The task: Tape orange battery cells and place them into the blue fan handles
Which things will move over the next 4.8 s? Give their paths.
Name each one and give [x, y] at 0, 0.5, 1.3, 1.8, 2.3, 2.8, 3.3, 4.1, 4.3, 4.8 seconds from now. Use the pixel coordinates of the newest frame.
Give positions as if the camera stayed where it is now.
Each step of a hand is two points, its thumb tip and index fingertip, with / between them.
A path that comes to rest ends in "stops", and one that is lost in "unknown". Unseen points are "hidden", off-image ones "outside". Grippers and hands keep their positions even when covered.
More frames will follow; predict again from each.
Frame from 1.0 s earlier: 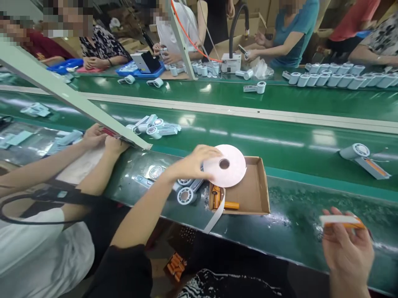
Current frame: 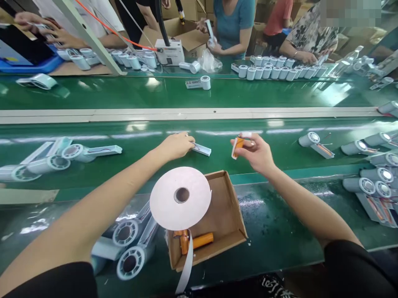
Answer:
white tape roll: [181, 197] [181, 197] [181, 197] [181, 197] [161, 217] [137, 244] [111, 273] [156, 267] [193, 278] [177, 215]
orange battery cell: [237, 147] [213, 142] hidden hidden [238, 168] stops
orange battery cell: hidden hidden hidden hidden hidden [170, 244] [148, 262] outside [287, 286] [305, 213]
light blue fan body: [197, 148] [202, 150] [205, 148] [205, 144] [227, 163] stops
light blue fan body: [89, 152] [89, 152] [89, 152] [89, 152] [89, 152] [89, 152] [89, 152] [89, 152] [89, 152] [141, 151]
left hand: [191, 148]/[193, 152] [196, 153]/[197, 153] [205, 139]/[204, 140] [204, 151]/[206, 141] [162, 241]/[170, 221] unknown
right hand: [234, 151]/[238, 138] [210, 145]/[213, 136] [212, 151]/[211, 148] [212, 152]/[210, 149] [190, 291]/[193, 259] [183, 230]/[179, 230] [168, 239]/[168, 218] [208, 249]/[215, 216] [263, 210]/[264, 188] [296, 209]/[306, 195]

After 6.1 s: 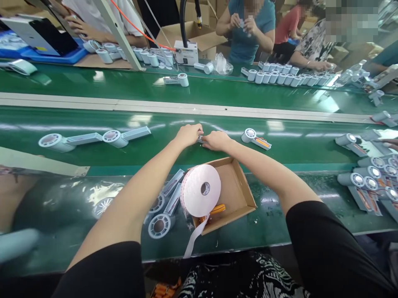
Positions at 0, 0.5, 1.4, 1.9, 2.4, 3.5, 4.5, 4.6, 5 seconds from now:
white tape roll: [201, 190] [203, 189] [180, 211] [161, 229] [180, 218] [186, 202] [192, 206] [193, 204] [142, 214]
shallow cardboard box: [225, 192] [225, 192] [225, 192] [225, 192] [225, 192] [225, 192] [225, 192] [225, 192] [205, 219]
orange battery cell: [218, 209] [218, 209] [218, 209] [208, 205] [223, 209] [209, 130] [190, 153] [188, 156] [179, 168]
light blue fan body: [201, 138] [204, 138] [239, 140] stops
light blue fan body: [124, 137] [124, 137] [124, 137] [124, 137] [124, 137] [171, 141] [174, 143] [175, 142] [168, 165]
left hand: [201, 132]/[200, 134] [184, 213]/[205, 196] unknown
right hand: [204, 145]/[203, 140] [211, 144]/[211, 142] outside [206, 212]/[205, 209] [215, 215]/[212, 198] [212, 139]/[217, 126] [185, 144]/[186, 143] [188, 145]/[187, 143] [220, 194]/[214, 188]

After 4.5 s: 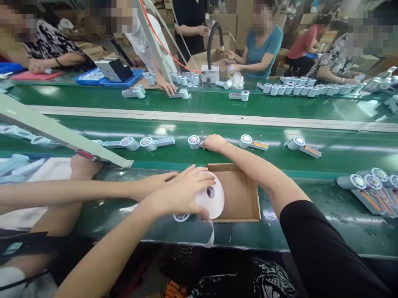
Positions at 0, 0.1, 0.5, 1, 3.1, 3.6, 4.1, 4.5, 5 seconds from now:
white tape roll: [210, 195] [210, 193] [175, 189] [168, 221] [240, 206] [219, 195] [219, 195] [219, 195] [223, 198]
shallow cardboard box: [233, 193] [233, 193] [220, 208] [240, 197] [253, 186] stops
orange battery cell: [213, 145] [212, 147] [205, 154] stops
orange battery cell: [206, 211] [206, 211] [206, 211] [206, 211] hidden [276, 157] [198, 133] [201, 136] [205, 139]
light blue fan body: [198, 142] [199, 141] [198, 152] stops
light blue fan body: [155, 143] [155, 143] [155, 143] [155, 143] [155, 143] [184, 143] [193, 143] [194, 142] [196, 140]
left hand: [208, 200]/[213, 180] [200, 220]/[210, 195] [179, 225]/[174, 194] [197, 242]/[167, 224] [240, 234]/[234, 206] [186, 148]/[187, 146] [190, 144]/[190, 144] [194, 137]/[192, 132] [225, 227]/[219, 203]
right hand: [205, 146]/[205, 145] [207, 146]/[207, 145] [233, 190]/[228, 184] [227, 173]/[219, 176] unknown

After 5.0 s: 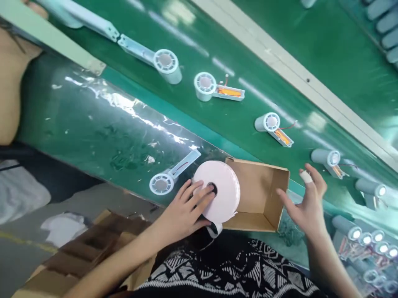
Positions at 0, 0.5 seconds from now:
white tape roll: [216, 191] [253, 209]
shallow cardboard box: [256, 196] [359, 289]
left hand: [204, 220]/[209, 198] [231, 227]/[249, 216]
right hand: [278, 189]/[291, 168] outside

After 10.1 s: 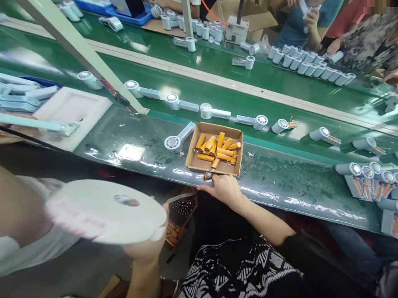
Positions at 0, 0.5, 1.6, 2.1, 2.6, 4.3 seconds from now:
white tape roll: [109, 210] [172, 181] [249, 169] [271, 171] [271, 171] [272, 168]
orange battery cell: [208, 175] [240, 154] [315, 168] [333, 132] [336, 137] hidden
light blue fan body: [255, 122] [255, 122] [255, 122] [266, 127] [270, 134] [275, 130]
left hand: [170, 208]/[145, 196] [184, 196]/[175, 185] [261, 187]/[262, 172] [280, 132]/[268, 127] [266, 134]/[272, 136] [269, 177]/[271, 167]
right hand: [199, 186]/[211, 183] [233, 155]/[235, 156] [326, 163]/[316, 153] [336, 134]/[334, 127] [339, 137]/[335, 132] [282, 136]/[277, 137]

